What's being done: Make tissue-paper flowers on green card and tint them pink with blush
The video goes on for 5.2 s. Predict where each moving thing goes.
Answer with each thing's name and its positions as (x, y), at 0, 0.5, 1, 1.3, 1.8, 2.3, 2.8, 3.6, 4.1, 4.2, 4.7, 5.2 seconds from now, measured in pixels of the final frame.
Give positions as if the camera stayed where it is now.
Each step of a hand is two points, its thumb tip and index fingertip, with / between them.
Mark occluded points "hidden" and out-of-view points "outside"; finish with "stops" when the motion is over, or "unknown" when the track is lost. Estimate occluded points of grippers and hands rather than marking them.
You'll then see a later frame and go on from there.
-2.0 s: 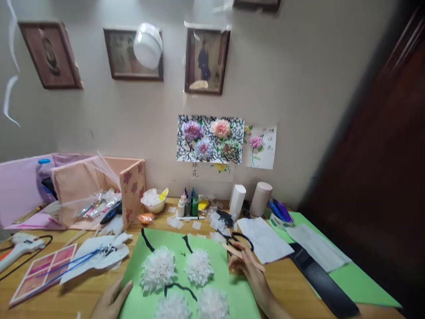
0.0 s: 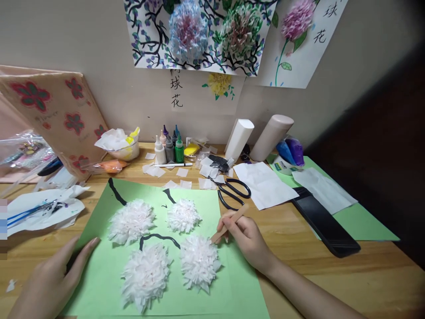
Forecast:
green card with white tissue flowers: hidden hidden (165, 236) (164, 236) (167, 236) (167, 233) (164, 241) (156, 248) (166, 233) stops
wooden craft stick: (229, 224) (230, 217) (233, 213) (231, 214) (232, 214) (219, 208) stops
blue paintbrush: (27, 219) (27, 219) (27, 219) (27, 219) (27, 219) (27, 219) (27, 219) (15, 227) (243, 191) (299, 201) (378, 222) (388, 224)
white tissue sheet: (265, 184) (265, 184) (265, 184) (265, 184) (265, 184) (265, 184) (265, 184) (265, 184) (265, 184) (265, 184) (267, 179) (266, 156)
right hand: (224, 217)/(220, 232) (227, 210)/(222, 222) (232, 207)/(224, 216) (228, 207)/(222, 219) (228, 210)/(223, 220) (230, 208)/(215, 203) (46, 215)/(50, 216) outside (232, 207)/(232, 205) (290, 207)/(290, 205) (381, 218)/(369, 214) (388, 218)/(377, 214)

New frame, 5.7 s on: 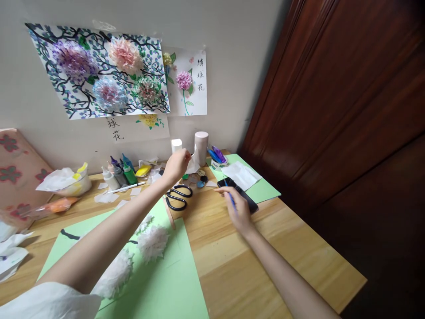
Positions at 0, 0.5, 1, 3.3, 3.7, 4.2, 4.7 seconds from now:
green card with white tissue flowers: (126, 248) (126, 248) (126, 248) (126, 248) (126, 248) (119, 258) (127, 242)
blue paintbrush: (231, 198) (198, 197) (204, 201) (148, 247) (107, 233) (78, 228) (89, 196)
white tissue sheet: (192, 165) (197, 163) (185, 158) (53, 180) (42, 184) stops
clear flower-shaped paint palette: (197, 180) (197, 180) (196, 181) (133, 223) (95, 215) (64, 204) (77, 158)
left hand: (190, 158)/(191, 158) (192, 153)/(193, 157) (185, 136)/(187, 138) (12, 179)/(21, 173) (16, 306)/(19, 295) outside/(22, 306) (35, 301)/(37, 286)
right hand: (225, 193)/(217, 191) (196, 192)/(192, 194) (201, 196)/(202, 205) (158, 272)/(155, 270) (112, 244)/(121, 246) (76, 234)/(92, 236) (91, 198)/(102, 202)

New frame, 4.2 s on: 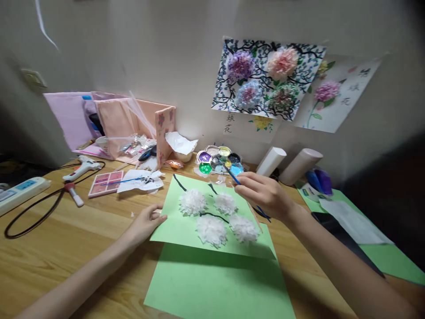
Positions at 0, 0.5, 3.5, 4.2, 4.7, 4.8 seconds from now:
green card with white tissue flowers: (214, 219) (222, 211) (221, 222) (243, 223) stops
blue paintbrush: (240, 185) (291, 168) (296, 204) (258, 184) (202, 169) (202, 169)
clear flower-shaped paint palette: (219, 163) (255, 135) (181, 181) stops
left hand: (173, 215)/(169, 210) (184, 213)/(179, 205) (185, 214)/(185, 209) (198, 215)/(196, 210) (183, 200)/(187, 190) (183, 201)/(187, 191)
right hand: (239, 189)/(238, 195) (282, 170)/(278, 176) (284, 209)/(287, 210) (245, 173)/(238, 173) (197, 168)/(195, 173) (196, 169)/(195, 174)

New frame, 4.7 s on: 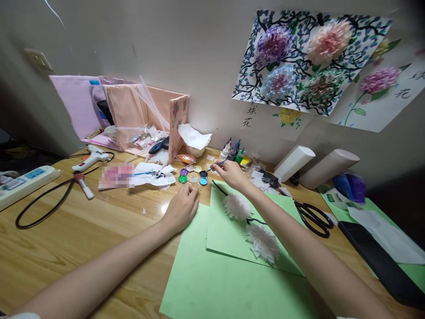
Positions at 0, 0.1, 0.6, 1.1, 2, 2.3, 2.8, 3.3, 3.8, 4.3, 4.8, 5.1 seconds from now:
green card with white tissue flowers: (252, 226) (252, 226) (252, 226) (252, 226) (252, 226) (255, 225) (256, 220) (272, 218) stops
blue paintbrush: (218, 166) (218, 167) (217, 168) (220, 170) (301, 182) (340, 182) (351, 192) (353, 226) (340, 228) (335, 228) (335, 224) (337, 222)
left hand: (197, 199)/(201, 188) (197, 200)/(201, 189) (195, 200)/(193, 199) (206, 216)/(212, 215) (208, 229)/(226, 222) (213, 225)/(219, 218) (212, 224)/(216, 209) (211, 221)/(217, 207) (209, 225)/(223, 213) stops
right hand: (213, 165)/(211, 170) (212, 166)/(210, 171) (214, 167)/(211, 174) (217, 169)/(214, 174) (287, 183)/(278, 183) (317, 182)/(307, 185) (345, 189)/(329, 197) (353, 224)/(344, 227) (337, 225)/(325, 227) (334, 225)/(322, 228) (335, 221)/(323, 225) (339, 219)/(327, 223)

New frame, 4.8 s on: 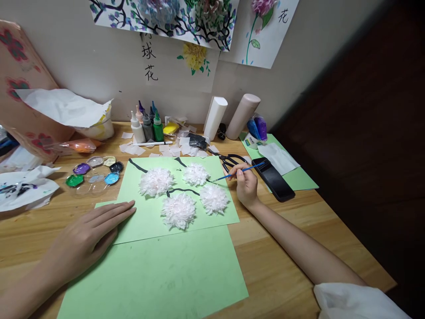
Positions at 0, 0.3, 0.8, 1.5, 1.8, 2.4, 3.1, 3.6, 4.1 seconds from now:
blue paintbrush: (239, 172) (241, 169) (250, 168) (252, 177) (243, 183) (240, 177) (244, 177) (247, 177) (253, 180)
left hand: (118, 230)/(135, 208) (118, 230)/(135, 209) (118, 230)/(135, 209) (131, 251)/(155, 233) (224, 262)/(240, 243) (218, 255)/(237, 232) unknown
right hand: (239, 169)/(232, 175) (242, 166)/(235, 172) (247, 165)/(241, 172) (252, 173)/(244, 177) (244, 180)/(237, 184) (242, 174)/(236, 178) (245, 175)/(238, 179) (244, 176)/(238, 181) (251, 176)/(245, 183)

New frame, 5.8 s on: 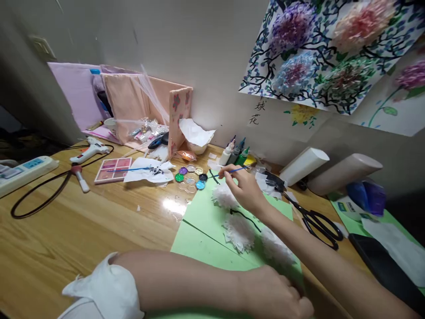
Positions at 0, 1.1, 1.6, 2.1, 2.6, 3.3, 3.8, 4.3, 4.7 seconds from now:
blue paintbrush: (229, 172) (355, 249) (351, 246) (361, 252) (371, 260) (370, 261) (262, 190) (214, 162) (221, 166)
right hand: (226, 173)/(219, 177) (348, 247)/(335, 242) (344, 242)/(334, 240) (354, 247)/(344, 247) (361, 253)/(347, 251) (364, 254)/(348, 251) (252, 192)/(241, 190) (207, 168)/(205, 172) (218, 168)/(213, 171)

